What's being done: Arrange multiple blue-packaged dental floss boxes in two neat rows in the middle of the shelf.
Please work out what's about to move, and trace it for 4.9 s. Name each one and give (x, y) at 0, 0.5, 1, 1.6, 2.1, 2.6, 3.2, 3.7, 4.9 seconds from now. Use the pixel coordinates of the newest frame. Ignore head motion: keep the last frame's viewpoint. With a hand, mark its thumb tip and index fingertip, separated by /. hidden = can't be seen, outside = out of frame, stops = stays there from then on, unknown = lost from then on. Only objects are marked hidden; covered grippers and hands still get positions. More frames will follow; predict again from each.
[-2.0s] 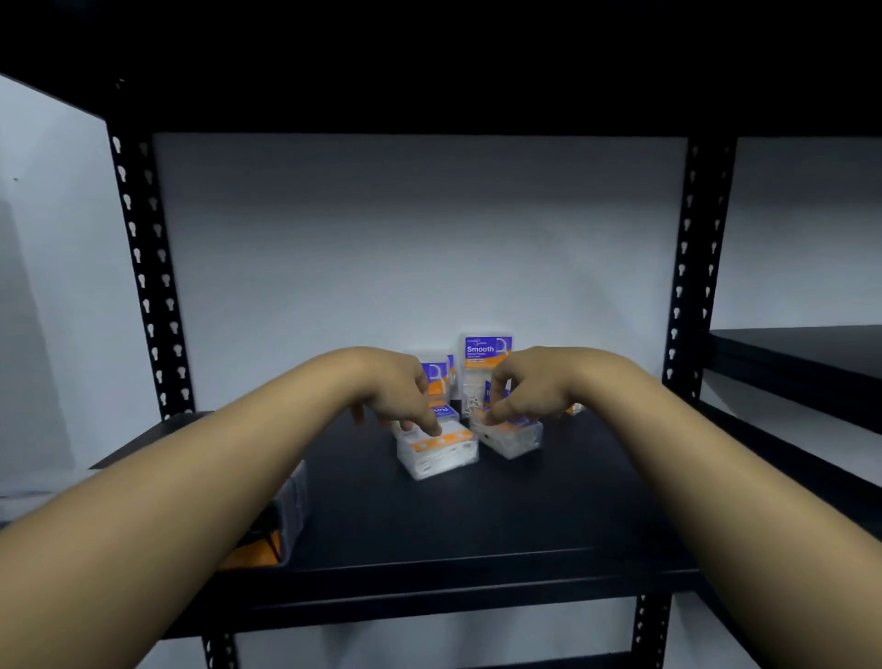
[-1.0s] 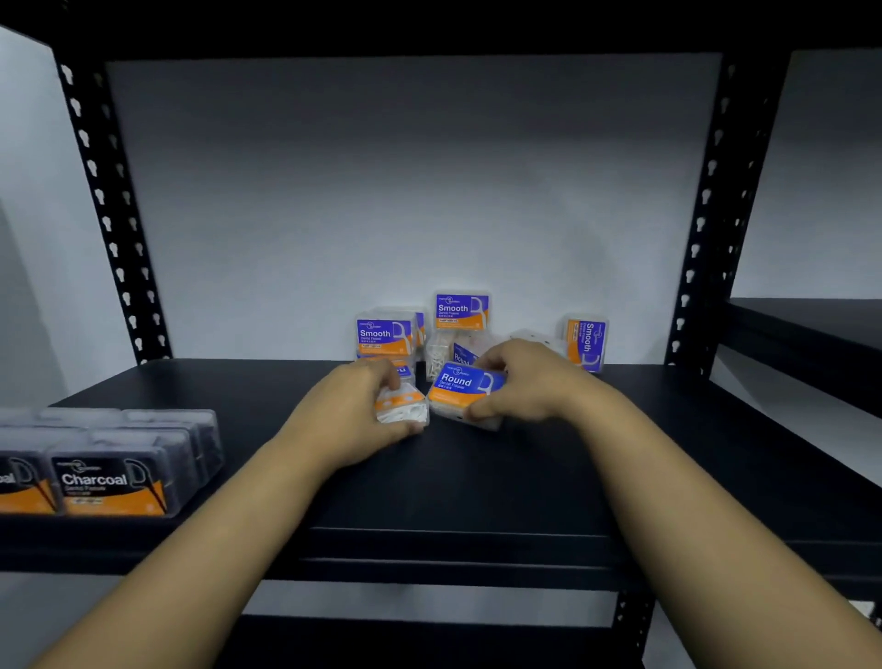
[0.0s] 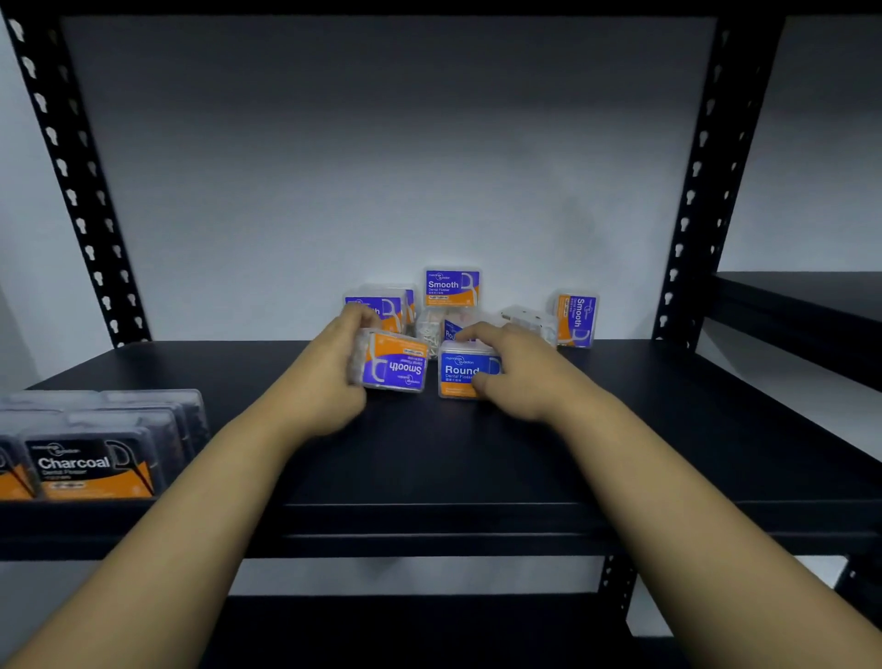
purple Smooth dental floss box: (390, 361) (390, 371) (378, 371) (351, 379) (340, 376) (344, 377) (347, 377) (348, 378) (334, 405)
blue Round dental floss box: (469, 371) (470, 370) (495, 364) (534, 355) stops
blue Round dental floss box: (388, 354) (388, 354) (388, 354) (388, 354) (388, 354) (411, 368) (423, 355) (462, 352) (430, 399)
left hand: (366, 389)/(383, 332) (388, 396)/(375, 341) (389, 364)/(382, 335) (365, 368)/(360, 337) (349, 369)/(342, 346) (355, 369)/(348, 350) (360, 347)/(358, 352) (361, 348)/(357, 352) (369, 424)/(358, 389)
right hand: (472, 378)/(456, 331) (471, 373)/(458, 328) (504, 364)/(489, 319) (525, 364)/(531, 320) (400, 361)/(386, 335) (418, 374)/(420, 355) (434, 371)/(429, 313) (441, 323)/(424, 323) (401, 399)/(408, 376)

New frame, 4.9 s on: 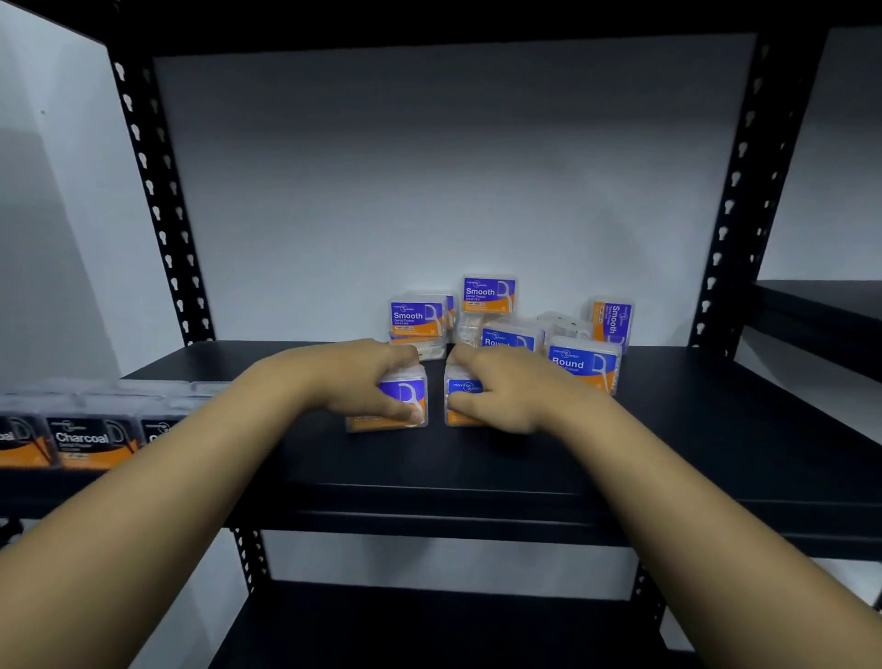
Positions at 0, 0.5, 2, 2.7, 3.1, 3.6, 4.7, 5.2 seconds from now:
purple Smooth dental floss box: (387, 400) (352, 425) (329, 429) (337, 428) stops
blue Round dental floss box: (475, 396) (420, 422) (380, 435) (548, 398) (574, 389) (590, 394) stops
purple Smooth dental floss box: (416, 319) (416, 319) (416, 319) (416, 319) (416, 319) (416, 319) (411, 305) (442, 397)
left hand: (419, 418)/(408, 386) (377, 453)/(369, 421) (343, 471)/(355, 428) (348, 461)/(350, 427) (350, 457)/(357, 423) (351, 446)/(357, 407) (354, 427)/(382, 388) (352, 428)/(379, 388)
right hand: (447, 396)/(453, 375) (395, 428)/(412, 405) (392, 461)/(377, 409) (536, 413)/(560, 360) (549, 394)/(589, 341) (411, 327)/(422, 284) (403, 306)/(401, 272) (424, 398)/(414, 361)

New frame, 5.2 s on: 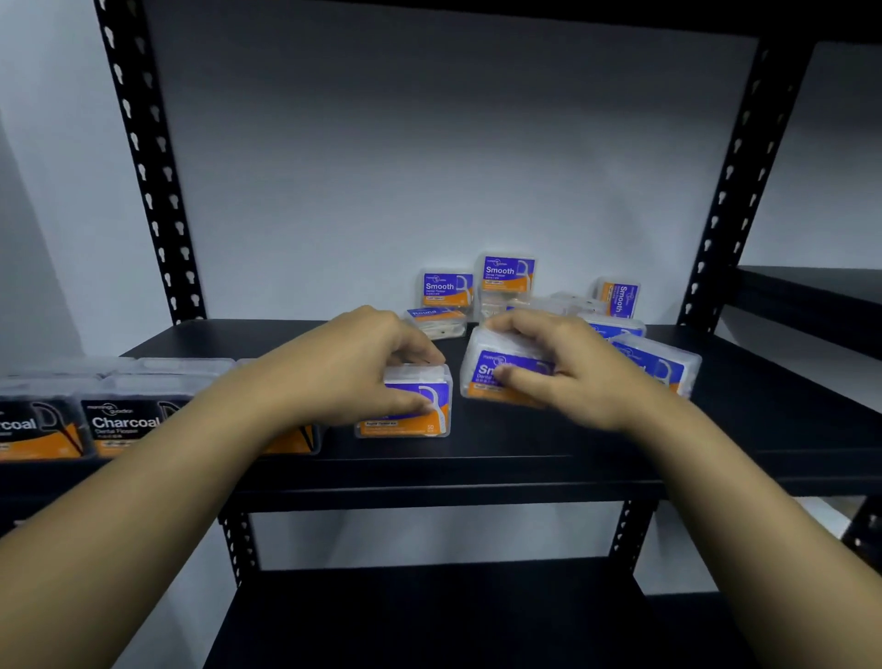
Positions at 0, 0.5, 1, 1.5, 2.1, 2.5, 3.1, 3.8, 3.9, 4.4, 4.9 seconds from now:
purple Smooth dental floss box: (507, 370) (495, 401) stops
purple Smooth dental floss box: (446, 290) (446, 290) (446, 290) (446, 290) (446, 290) (510, 253) (493, 264) (478, 260) (475, 255) (486, 319) (437, 353)
purple Smooth dental floss box: (509, 274) (509, 274) (509, 274) (509, 274) (509, 274) (506, 271) (508, 272) (539, 244) (543, 252) (560, 341) (585, 388)
left hand: (431, 402)/(449, 362) (430, 402)/(450, 366) (435, 401)/(449, 368) (452, 295)/(447, 282) (459, 287)/(456, 254) (456, 300)/(455, 263) (457, 302)/(454, 264) (459, 278)/(454, 256) (455, 273)/(451, 254) (472, 324)/(477, 300) (443, 364)/(444, 343)
right hand: (499, 370)/(481, 335) (482, 398)/(455, 365) (477, 390)/(456, 348) (496, 279)/(495, 253) (507, 274)/(505, 246) (497, 282)/(496, 243) (496, 281)/(495, 249) (514, 237)/(512, 218) (518, 245)/(513, 229) (536, 345)/(518, 318) (571, 404)/(540, 378)

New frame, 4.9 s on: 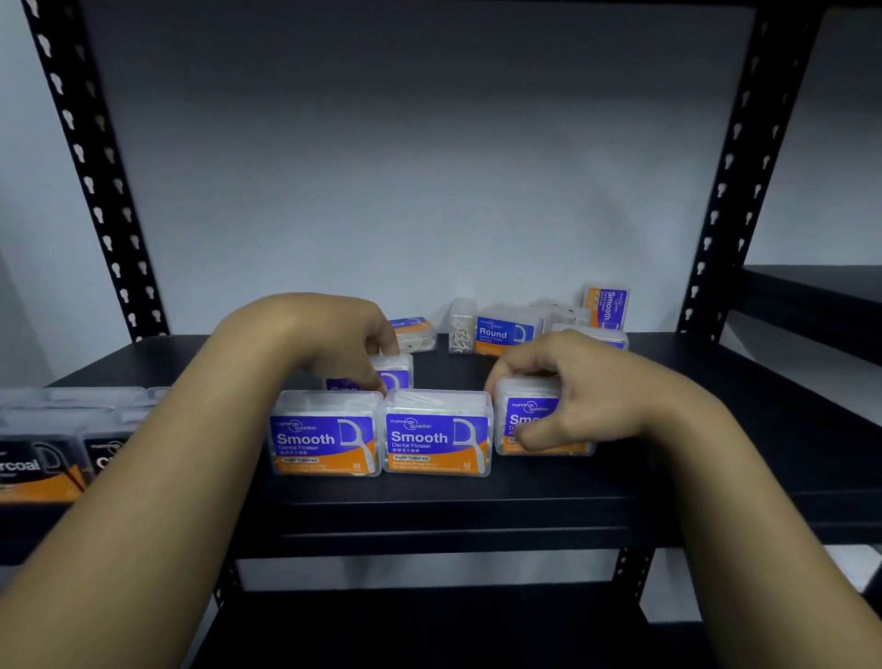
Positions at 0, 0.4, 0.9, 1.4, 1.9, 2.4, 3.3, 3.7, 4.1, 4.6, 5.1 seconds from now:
purple Smooth dental floss box: (369, 378) (383, 373) (383, 373) (383, 373) (383, 373) (366, 377) (346, 380) stops
purple Smooth dental floss box: (544, 417) (545, 426) (543, 431) stops
purple Smooth dental floss box: (605, 308) (605, 308) (605, 308) (605, 308) (605, 308) (605, 308) (605, 308) (605, 308) (605, 308) (603, 301) (571, 251)
left hand: (387, 388)/(395, 363) (440, 391)/(439, 361) (408, 451)/(427, 404) (394, 463)/(409, 397) (389, 416)/(400, 363) (366, 388)/(379, 362) (400, 327)/(404, 305) (448, 299)/(437, 295) (408, 323)/(402, 306) (397, 340)/(385, 319) (391, 349)/(400, 314)
right hand: (520, 439)/(490, 406) (516, 442)/(499, 410) (501, 443)/(490, 414) (487, 452)/(486, 411) (482, 431)/(475, 391) (439, 446)/(442, 413) (487, 317)/(495, 306) (552, 307)/(564, 304) (582, 292)/(588, 269) (606, 317)/(614, 281) (559, 254)/(566, 233)

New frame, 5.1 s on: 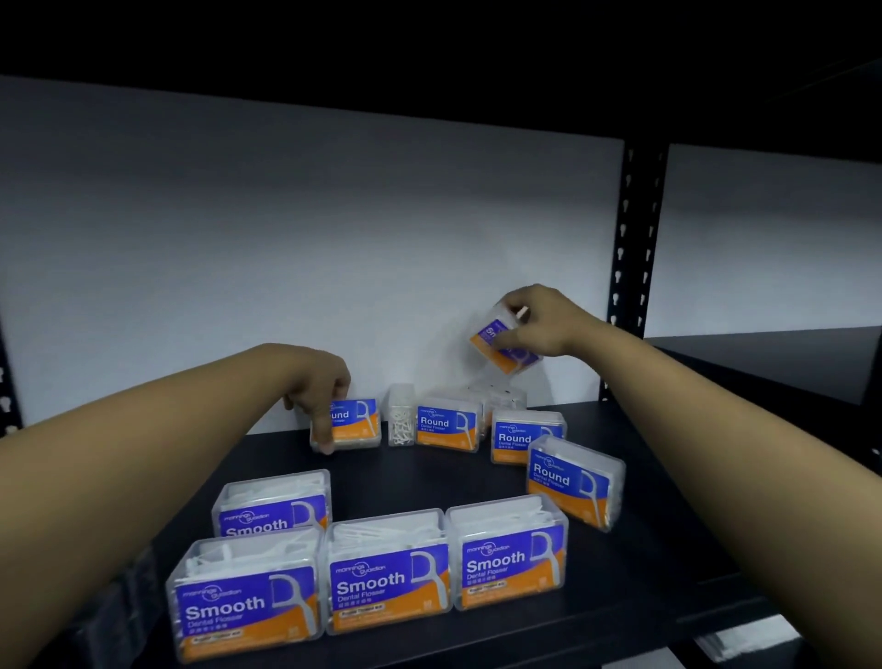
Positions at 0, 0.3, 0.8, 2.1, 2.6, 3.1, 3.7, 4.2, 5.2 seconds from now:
purple Smooth dental floss box: (506, 341) (505, 361) (555, 379) (578, 411) (580, 411) (587, 410) (593, 408) (605, 396) (506, 386)
purple Smooth dental floss box: (506, 400) (506, 400) (506, 400) (510, 402) (525, 396) (526, 399) (527, 393) (539, 381) (421, 420)
left hand: (326, 452)/(333, 408) (340, 443)/(339, 413) (444, 387)/(446, 389) (540, 401)/(502, 379) (523, 398)/(539, 377) (538, 410)/(541, 382) (526, 406)/(526, 378) (550, 392)/(539, 362) (435, 421)/(442, 362)
right hand: (493, 341)/(497, 320) (485, 354)/(487, 338) (539, 377)/(537, 352) (557, 413)/(558, 383) (559, 412)/(562, 382) (570, 409)/(569, 381) (577, 408)/(568, 383) (576, 401)/(577, 371) (471, 391)/(458, 351)

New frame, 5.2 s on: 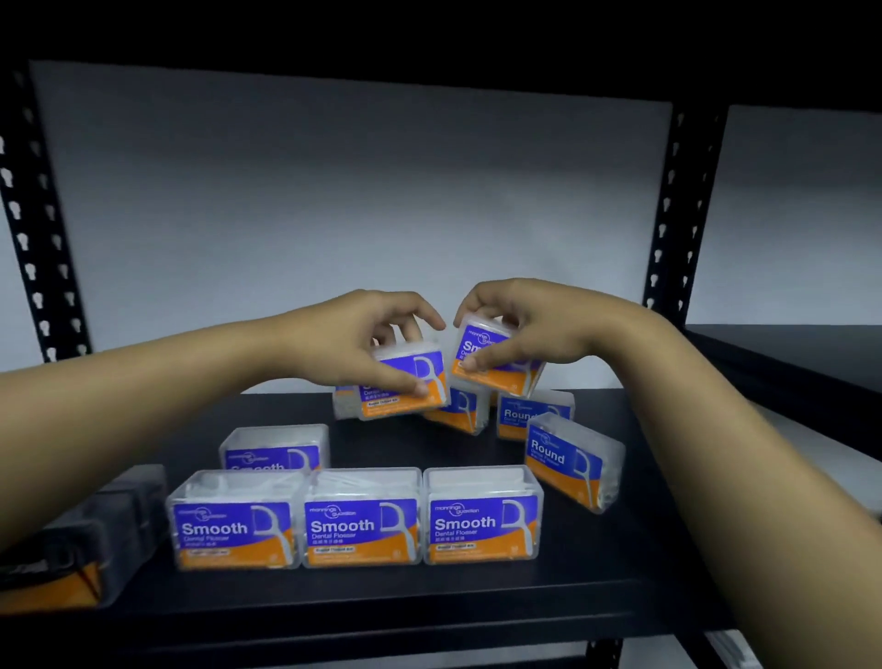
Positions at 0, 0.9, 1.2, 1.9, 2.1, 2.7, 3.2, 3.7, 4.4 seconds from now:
purple Smooth dental floss box: (236, 523) (236, 523) (236, 523) (236, 523) (236, 523) (236, 523) (247, 536) (244, 538) (229, 554)
purple Smooth dental floss box: (481, 516) (481, 516) (481, 516) (481, 516) (481, 516) (481, 516) (482, 517) (475, 525) (464, 537)
purple Smooth dental floss box: (498, 356) (478, 440) (479, 445) (478, 448) (476, 450) (469, 468) hidden hidden hidden
purple Smooth dental floss box: (402, 381) (386, 450) (384, 452) (364, 464) stops
left hand: (426, 385)/(441, 330) (410, 449)/(424, 417) (373, 413)/(373, 409) (352, 415)/(346, 428) (357, 423)/(356, 441) (366, 439)/(348, 459) (367, 436)/(343, 458) (355, 433)/(335, 459) (352, 440)/(322, 469)
right hand: (467, 360)/(460, 321) (436, 454)/(426, 421) (413, 419)/(421, 413) (386, 422)/(384, 421) (387, 427)/(386, 428) (399, 415)/(401, 422) (390, 417)/(422, 464) (369, 441)/(395, 465) (350, 457)/(390, 475)

